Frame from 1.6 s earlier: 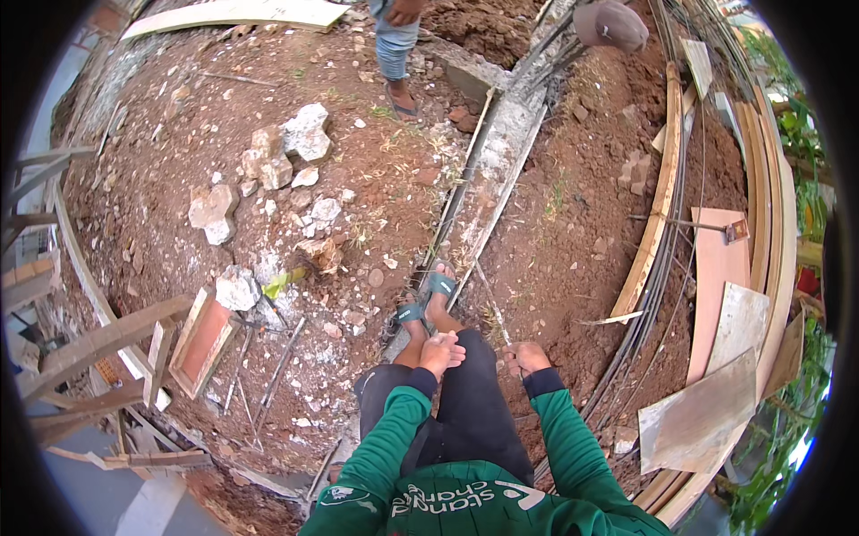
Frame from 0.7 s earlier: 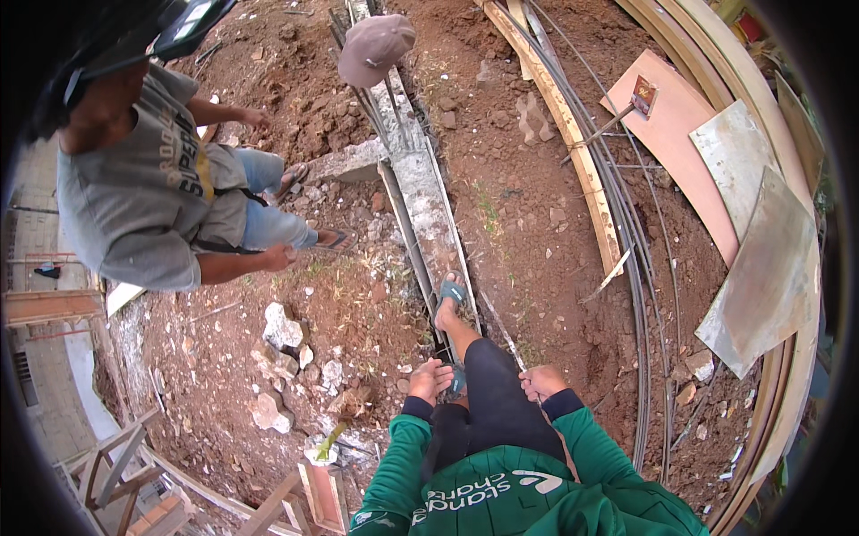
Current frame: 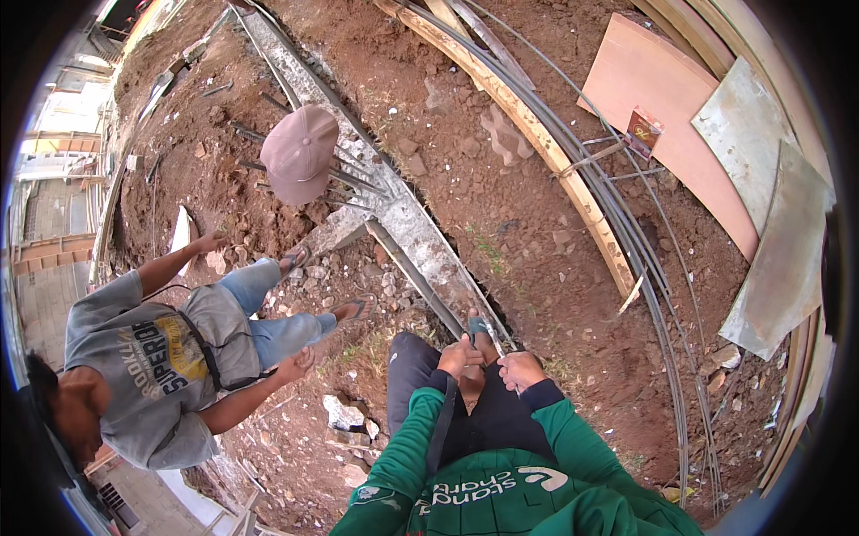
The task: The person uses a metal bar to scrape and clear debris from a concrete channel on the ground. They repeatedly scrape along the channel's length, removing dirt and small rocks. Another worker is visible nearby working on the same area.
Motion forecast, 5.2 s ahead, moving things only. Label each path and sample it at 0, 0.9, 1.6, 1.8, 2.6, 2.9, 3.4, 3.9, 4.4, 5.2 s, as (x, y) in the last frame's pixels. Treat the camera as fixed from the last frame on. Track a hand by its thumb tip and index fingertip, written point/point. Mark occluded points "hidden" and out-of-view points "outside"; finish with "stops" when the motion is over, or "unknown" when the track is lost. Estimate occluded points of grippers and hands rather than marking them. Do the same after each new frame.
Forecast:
metal pry bar: (502, 355) (420, 254) (421, 269) (443, 309) (463, 372) (456, 378) (476, 408) (474, 492) (465, 515) (467, 523)
left hand: (466, 335)/(471, 346) (423, 254)/(427, 263) (422, 275)/(422, 284) (444, 317)/(439, 325) (473, 320)/(461, 328) (473, 328)/(461, 333) (463, 336)/(450, 336) (478, 327)/(466, 322) (491, 341)/(479, 328) (522, 340)/(512, 332)
right hand: (502, 359)/(500, 364) (417, 264)/(414, 265) (422, 278)/(417, 279) (437, 323)/(430, 322) (429, 376)/(425, 370) (421, 381)/(416, 373) (432, 396)/(430, 391) (459, 477)/(456, 472) (460, 501)/(455, 498) (433, 504)/(429, 505)

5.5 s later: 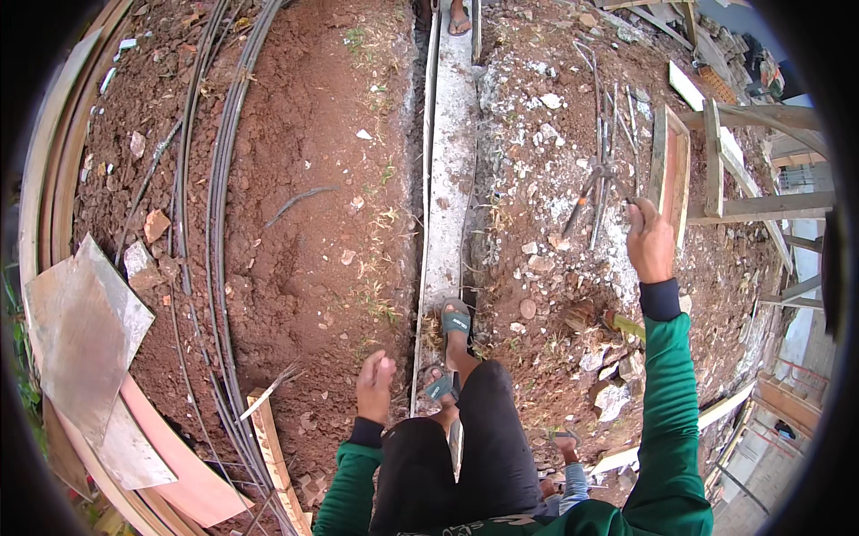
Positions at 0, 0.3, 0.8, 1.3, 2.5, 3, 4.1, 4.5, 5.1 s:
metal cutting pliers with orange-marked handles: (595, 192) (472, 246) (423, 216) stops
left hand: (385, 363)/(384, 354) (456, 279)/(457, 287) (411, 224)/(406, 233) (407, 210)/(396, 214) (436, 210)/(417, 209) (421, 232)/(405, 226) (429, 214)/(420, 207) (432, 215)/(418, 209) (431, 214)/(424, 215)
right hand: (635, 207)/(635, 208) (496, 265)/(494, 272) (435, 222)/(436, 226) (434, 225)/(436, 228) (421, 203)/(415, 204) (413, 209)/(408, 214) (414, 211)/(413, 213) (414, 219)/(409, 222) (415, 221)/(410, 226)

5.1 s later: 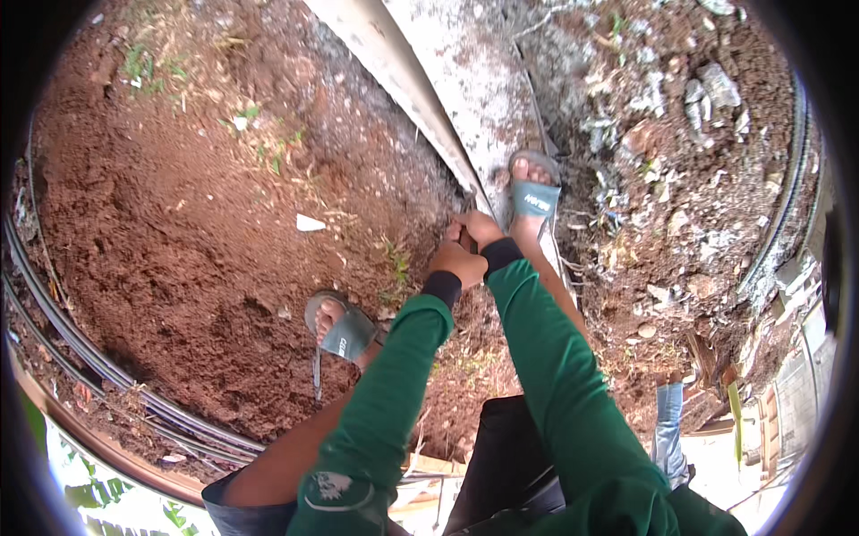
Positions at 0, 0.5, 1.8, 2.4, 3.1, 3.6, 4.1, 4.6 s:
metal cutting pliers with orange-marked handles: (466, 225) (468, 219) (448, 183) (411, 172) (419, 185) (418, 175) (422, 161) (420, 153)
left hand: (488, 272)/(474, 259) (484, 251)/(461, 228) (430, 232)/(420, 243) (378, 206)/(374, 224) (402, 209)/(401, 220) (391, 194)/(380, 204) stops
right hand: (456, 219)/(453, 229) (451, 224)/(448, 234) (459, 207)/(443, 209) (422, 182)/(412, 186) (419, 193)/(410, 194) (430, 187)/(416, 193) (443, 180)/(436, 189) (445, 172)/(440, 180)

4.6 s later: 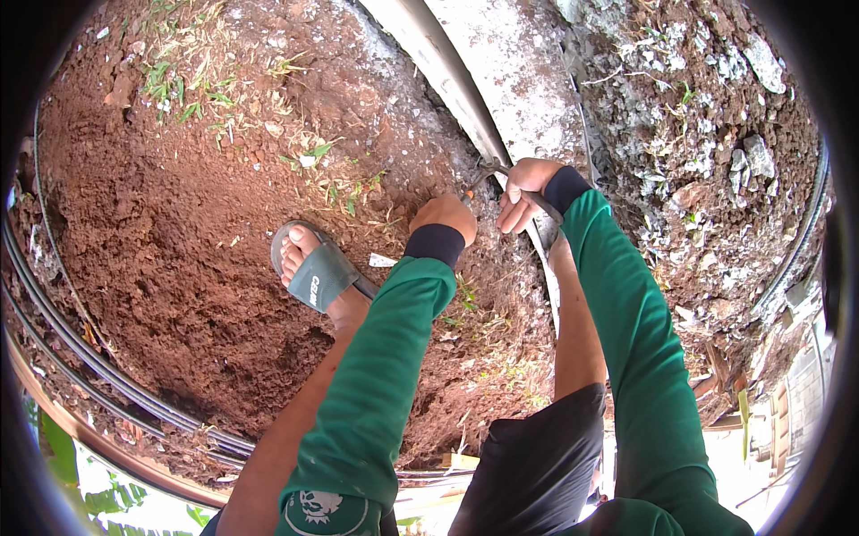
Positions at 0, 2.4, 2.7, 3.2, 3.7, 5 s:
metal cutting pliers with orange-marked handles: (491, 177) (486, 192) (498, 205) (490, 181) (490, 179) (785, 210)
left hand: (462, 213)/(451, 224) (509, 247)/(497, 230) (507, 233)/(487, 217) (494, 252)/(480, 247) (487, 244)/(476, 250) (579, 323)/(572, 319)
right hand: (516, 198)/(507, 203) (482, 193)/(481, 195) (486, 178)/(483, 185) (500, 184)/(504, 201) (519, 197)/(529, 208) (768, 236)/(794, 232)

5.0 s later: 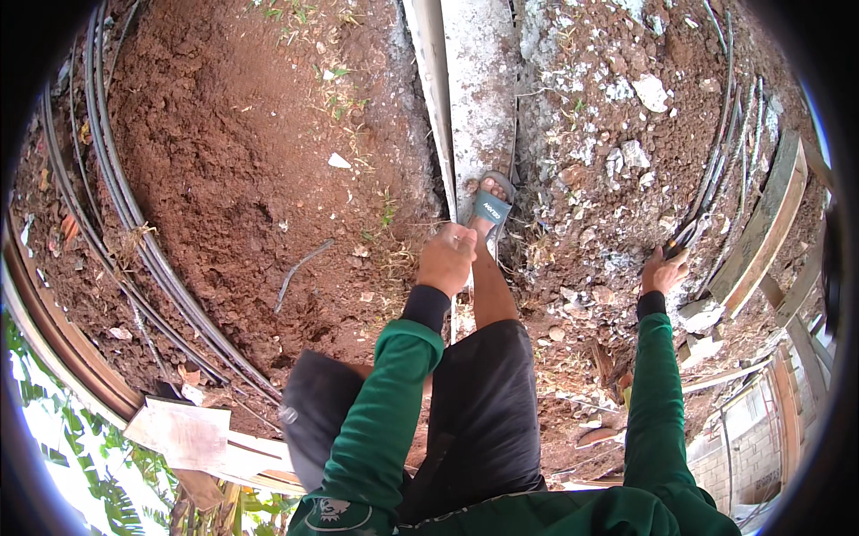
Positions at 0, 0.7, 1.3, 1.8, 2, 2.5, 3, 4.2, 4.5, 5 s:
metal pry bar: (742, 188) (742, 188) (742, 188) (742, 188) (742, 188) (717, 240) (500, 347) (495, 261) (470, 282) (458, 263)
metal cutting pliers with orange-marked handles: (685, 239) (696, 216) (690, 209) (695, 290) (684, 291) stops
left hand: (470, 235)/(466, 239) (391, 335)/(395, 334) (402, 338)/(400, 334) (406, 333)/(408, 333) (404, 331)/(406, 332) (420, 338)/(424, 338) (542, 333)/(554, 334) (505, 237)/(517, 243) (487, 241)/(494, 252) (481, 229)/(482, 238)
right hand: (660, 248)/(689, 251) (674, 228)/(706, 229) (669, 230)/(698, 225) (677, 295)/(698, 293) (668, 276)/(683, 268) (689, 316)/(676, 322) (560, 417)/(559, 421) (557, 316)/(556, 302) (509, 320)/(508, 327) (478, 291)/(480, 300)

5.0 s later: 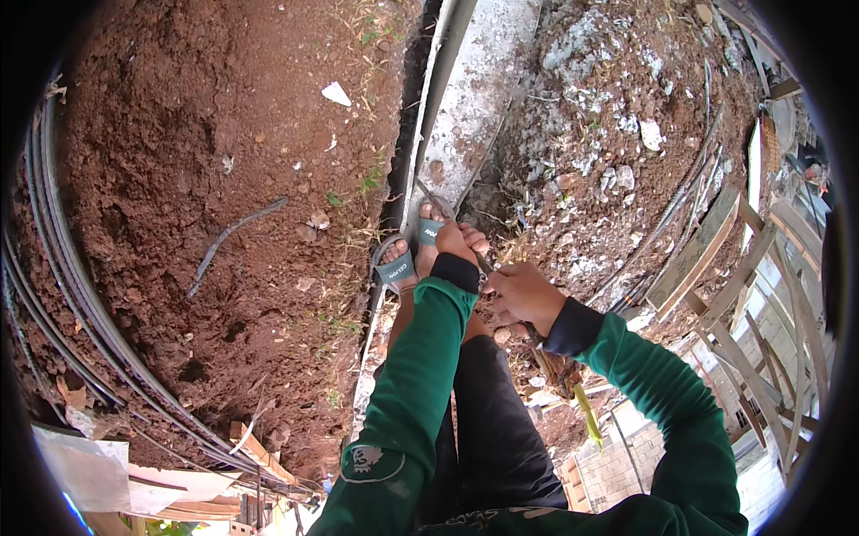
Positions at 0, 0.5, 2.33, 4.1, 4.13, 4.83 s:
metal pry bar: (470, 248) (471, 221) (472, 186) (448, 186) (433, 187) (486, 237)
left hand: (454, 218)/(460, 227) (467, 216)/(487, 224) (460, 175)/(471, 177) (413, 240)/(418, 223) (402, 238)/(406, 223) (456, 253)/(442, 258)
right hand: (491, 282)/(489, 292) (532, 266)/(518, 274) (510, 202)/(506, 210) (379, 258)/(402, 262) (359, 252)/(381, 257) (412, 305)/(429, 305)

